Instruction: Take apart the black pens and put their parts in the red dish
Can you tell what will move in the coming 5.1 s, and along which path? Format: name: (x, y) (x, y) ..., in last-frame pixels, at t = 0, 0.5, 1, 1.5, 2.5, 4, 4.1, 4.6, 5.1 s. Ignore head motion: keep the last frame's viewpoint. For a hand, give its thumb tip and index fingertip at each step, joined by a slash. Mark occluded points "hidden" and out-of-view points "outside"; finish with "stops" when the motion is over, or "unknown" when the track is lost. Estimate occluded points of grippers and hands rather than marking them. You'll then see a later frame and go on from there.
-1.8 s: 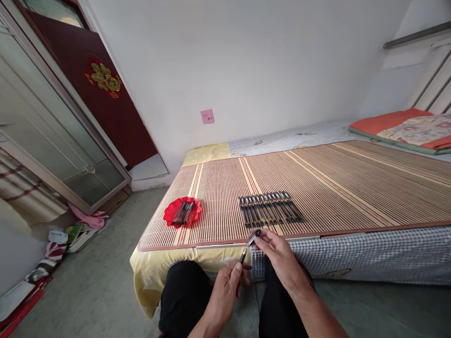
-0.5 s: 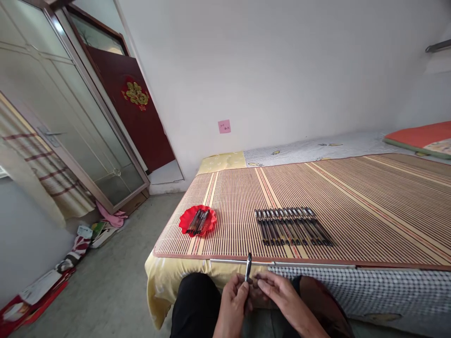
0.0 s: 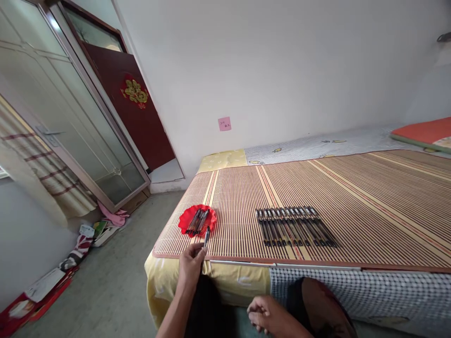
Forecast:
black pen: (206, 239) (198, 216) (198, 215) hidden hidden hidden hidden hidden hidden
black pen: (263, 234) (263, 234) (263, 234) (263, 234) (263, 234) (259, 223) (258, 224) (259, 223) (251, 220)
left hand: (208, 245)/(205, 245) (200, 211)/(197, 215) (200, 215)/(196, 218) (228, 223)/(228, 224) (260, 227)/(251, 216) (258, 222)/(252, 222) (257, 222)/(252, 221) (259, 222)/(254, 223) (253, 225)/(249, 226)

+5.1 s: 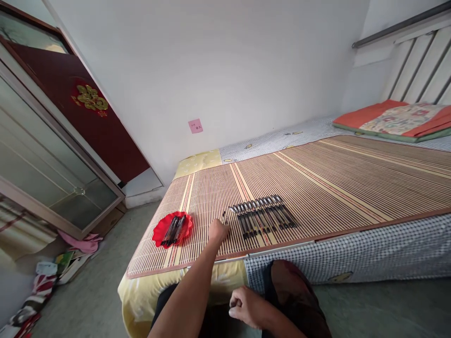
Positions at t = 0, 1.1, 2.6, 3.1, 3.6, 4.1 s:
black pen: (225, 220) (215, 281) (211, 268) (213, 278) (214, 279) (222, 277)
pen refill with silver tip: hidden (241, 274) (216, 247) (219, 256) (219, 258) (227, 259)
left hand: (229, 223)/(225, 226) (214, 286)/(231, 291) (214, 278)/(229, 290) (215, 285)/(226, 299) (218, 285)/(229, 286) (224, 288)/(238, 295)
right hand: (232, 312)/(232, 313) (240, 260)/(238, 262) (221, 253)/(214, 246) (211, 267)/(219, 280) (211, 267)/(219, 278) (226, 256)/(219, 258)

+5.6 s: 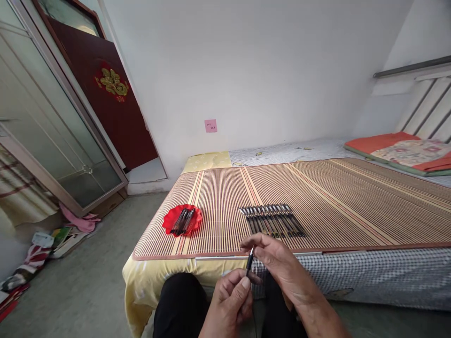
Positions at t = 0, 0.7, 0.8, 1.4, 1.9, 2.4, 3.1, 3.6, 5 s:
black pen: (249, 264) (241, 268) (241, 268) (228, 274) (193, 269) (194, 268) (194, 270) (214, 279) (207, 269)
black pen cap: hidden hidden hidden hidden (240, 210) (236, 213) (228, 248) (231, 247) (211, 259)
left hand: (250, 276)/(258, 287) (244, 277)/(250, 271) (243, 277)/(248, 271) (235, 272)/(238, 274) (195, 270)/(196, 269) (195, 269)/(198, 268) (196, 270)/(199, 269) (216, 281)/(220, 278) (208, 275)/(208, 282)
right hand: (252, 245)/(244, 246) (242, 248)/(242, 258) (241, 248)/(241, 257) (234, 249)/(233, 259) (238, 220)/(238, 215) (234, 217)/(237, 216) (227, 249)/(225, 249) (230, 246)/(229, 244) outside

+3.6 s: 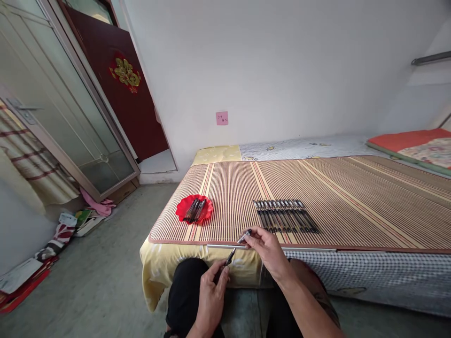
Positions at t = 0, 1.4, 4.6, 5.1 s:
black pen: (226, 264) (219, 255) hidden hidden
black pen cap: (245, 236) (223, 246) hidden hidden
black pen: (263, 222) (263, 222) (255, 220) (236, 211)
left hand: (229, 266)/(231, 264) (220, 260)/(219, 267) (255, 212)/(247, 209) (239, 211)/(235, 210)
right hand: (244, 234)/(242, 233) (250, 325)/(247, 321) (243, 291)/(246, 296) (243, 281)/(247, 287)

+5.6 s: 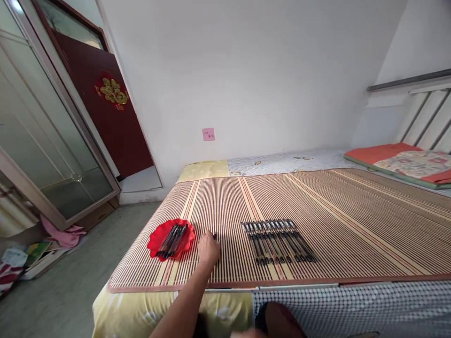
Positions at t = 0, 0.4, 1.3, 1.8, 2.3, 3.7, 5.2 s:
black pen: (215, 238) (211, 238) (217, 224) (219, 230) (219, 227) (220, 225) (229, 224)
pen refill with silver tip: hidden hidden (220, 220) (223, 222) (226, 220) (244, 206) (234, 216)
left hand: (211, 242)/(212, 236) (212, 242)/(212, 242) (221, 223)/(218, 232) (222, 223)/(222, 232) (224, 225)/(220, 229) (223, 226)/(227, 224) (231, 225)/(238, 225)
right hand: outside (234, 204)/(232, 206) (221, 214)/(221, 218) (225, 214)/(225, 221) (229, 214)/(226, 217) (254, 199)/(252, 200) (233, 211)/(233, 215)

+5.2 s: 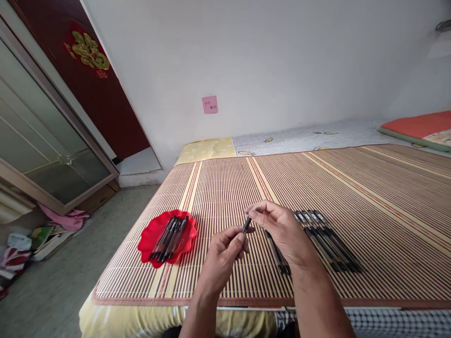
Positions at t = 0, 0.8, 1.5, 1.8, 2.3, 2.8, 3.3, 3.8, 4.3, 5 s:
black pen: (244, 230) (244, 230) (245, 231) (244, 232) (229, 220) (222, 220) (227, 222) (230, 224) (236, 223) (234, 223)
pen refill with silver tip: (250, 217) (250, 217) (250, 218) (248, 218) (234, 206) (225, 206) (233, 210) (237, 214) hidden hidden
black pen cap: hidden hidden hidden hidden (257, 219) (252, 221) (244, 227) (260, 200) (244, 210) (239, 214)
left hand: (246, 232)/(255, 229) (247, 232)/(255, 228) (249, 233)/(255, 233) (253, 236)/(249, 235) (233, 226)/(231, 218) (226, 222)/(226, 220) (229, 223)/(230, 223) (234, 227)/(233, 225) (237, 229)/(235, 228) (238, 227)/(233, 230)
right hand: (249, 211)/(248, 215) (250, 209)/(247, 214) (248, 212)/(242, 213) (245, 212)/(243, 215) (259, 204)/(248, 202) (255, 223)/(247, 219) (248, 231)/(243, 230) (257, 200)/(255, 202) (241, 213)/(239, 214) (235, 218)/(234, 222)

